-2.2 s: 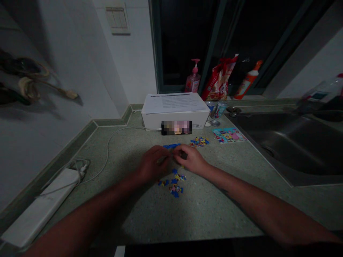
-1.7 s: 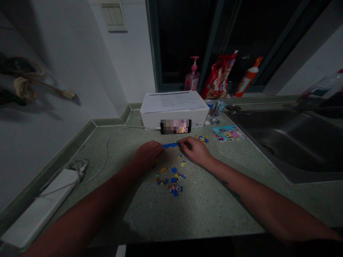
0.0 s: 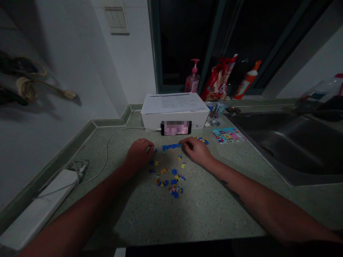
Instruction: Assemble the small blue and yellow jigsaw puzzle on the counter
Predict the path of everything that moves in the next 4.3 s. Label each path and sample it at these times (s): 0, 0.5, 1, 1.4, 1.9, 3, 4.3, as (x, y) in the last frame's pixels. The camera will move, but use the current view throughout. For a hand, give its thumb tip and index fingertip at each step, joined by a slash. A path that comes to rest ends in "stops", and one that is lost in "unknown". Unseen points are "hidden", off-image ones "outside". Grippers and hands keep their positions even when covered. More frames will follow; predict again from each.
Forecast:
left hand: (151, 147)/(153, 148) (152, 148)/(155, 149) (149, 146)/(152, 147) (144, 151)/(145, 152) (157, 171)/(158, 174) (157, 168)/(161, 173) (157, 170)/(157, 171)

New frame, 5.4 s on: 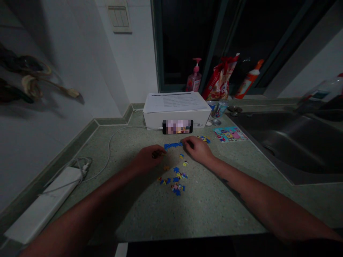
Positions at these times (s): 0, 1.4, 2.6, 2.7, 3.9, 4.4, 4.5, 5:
right hand: (185, 144)/(181, 143) (186, 144)/(182, 143) (176, 154)/(170, 153) (171, 161)/(164, 159) (170, 163)/(167, 165) (170, 162)/(165, 159) (170, 162)/(165, 159) (170, 161)/(167, 163)

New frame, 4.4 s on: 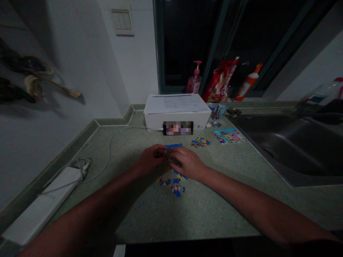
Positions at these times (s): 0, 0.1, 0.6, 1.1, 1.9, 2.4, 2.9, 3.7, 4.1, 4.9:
left hand: (166, 159)/(169, 151) (166, 158)/(171, 151) (166, 158)/(169, 151) (158, 154)/(163, 157) (159, 157)/(166, 159) (160, 157)/(167, 158) (160, 159)/(170, 157) (152, 152)/(156, 154) (153, 152)/(155, 154) (155, 154)/(157, 157)
right hand: (170, 163)/(166, 160) (170, 163)/(165, 160) (170, 162)/(167, 164) (171, 155)/(169, 157) (169, 156)/(167, 157) (176, 152)/(171, 153) (183, 147)/(179, 148) stops

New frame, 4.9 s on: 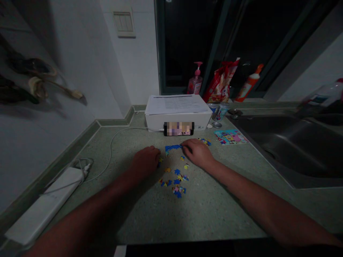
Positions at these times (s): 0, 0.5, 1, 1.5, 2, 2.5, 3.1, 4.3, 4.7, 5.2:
left hand: (155, 155)/(158, 158) (156, 155)/(159, 159) (157, 156)/(160, 159) (157, 156)/(159, 159) (158, 156)/(159, 160) (161, 159)/(162, 163) (155, 151)/(158, 153) (155, 153)/(159, 152) (155, 153)/(160, 151) (157, 153)/(160, 153)
right hand: (184, 147)/(181, 147) (184, 147)/(181, 147) (184, 148)/(180, 147) (184, 147)/(181, 147) (184, 147)/(180, 147) (185, 147)/(181, 147) (186, 147)/(182, 147) (179, 157)/(177, 157) stops

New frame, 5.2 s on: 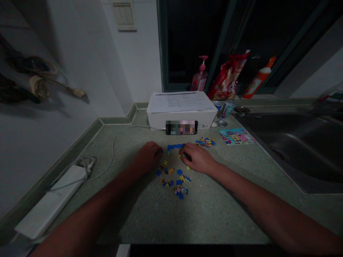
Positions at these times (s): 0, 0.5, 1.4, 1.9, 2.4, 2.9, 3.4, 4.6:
yellow-orange jigsaw piece: (171, 171) (171, 171) (171, 171) (171, 171) (172, 171) (172, 171) (172, 171) (170, 157)
left hand: (159, 152)/(162, 152) (158, 154)/(161, 153) (157, 157)/(162, 160) (156, 160)/(159, 161) (170, 172)/(172, 173) (169, 173)/(171, 174) (171, 174)/(172, 174) (169, 160)/(169, 160)
right hand: (183, 157)/(180, 156) (183, 159)/(181, 159) (182, 159)/(182, 160) (182, 159)/(181, 160) (182, 158)/(182, 160) (183, 158)/(182, 160) (183, 158)/(182, 160) (175, 161)/(172, 161)

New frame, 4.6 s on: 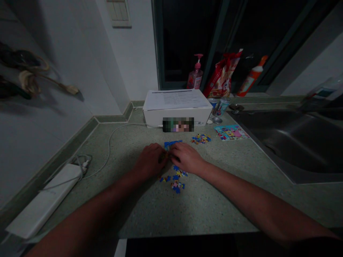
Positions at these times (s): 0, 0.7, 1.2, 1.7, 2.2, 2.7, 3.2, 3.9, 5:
left hand: (165, 157)/(166, 157) (164, 157)/(165, 157) (166, 159)/(169, 158) (167, 161)/(169, 160) (167, 161)/(168, 160) (165, 158)/(166, 159) (164, 156)/(167, 159) (164, 157)/(166, 160) (152, 150)/(157, 151)
right hand: (172, 158)/(169, 158) (171, 158)/(168, 158) (170, 142)/(170, 144) (172, 132)/(174, 135) (172, 135)/(174, 138) (171, 152)/(168, 152) (172, 155)/(169, 156) (171, 155)/(170, 158) (182, 150)/(178, 151)

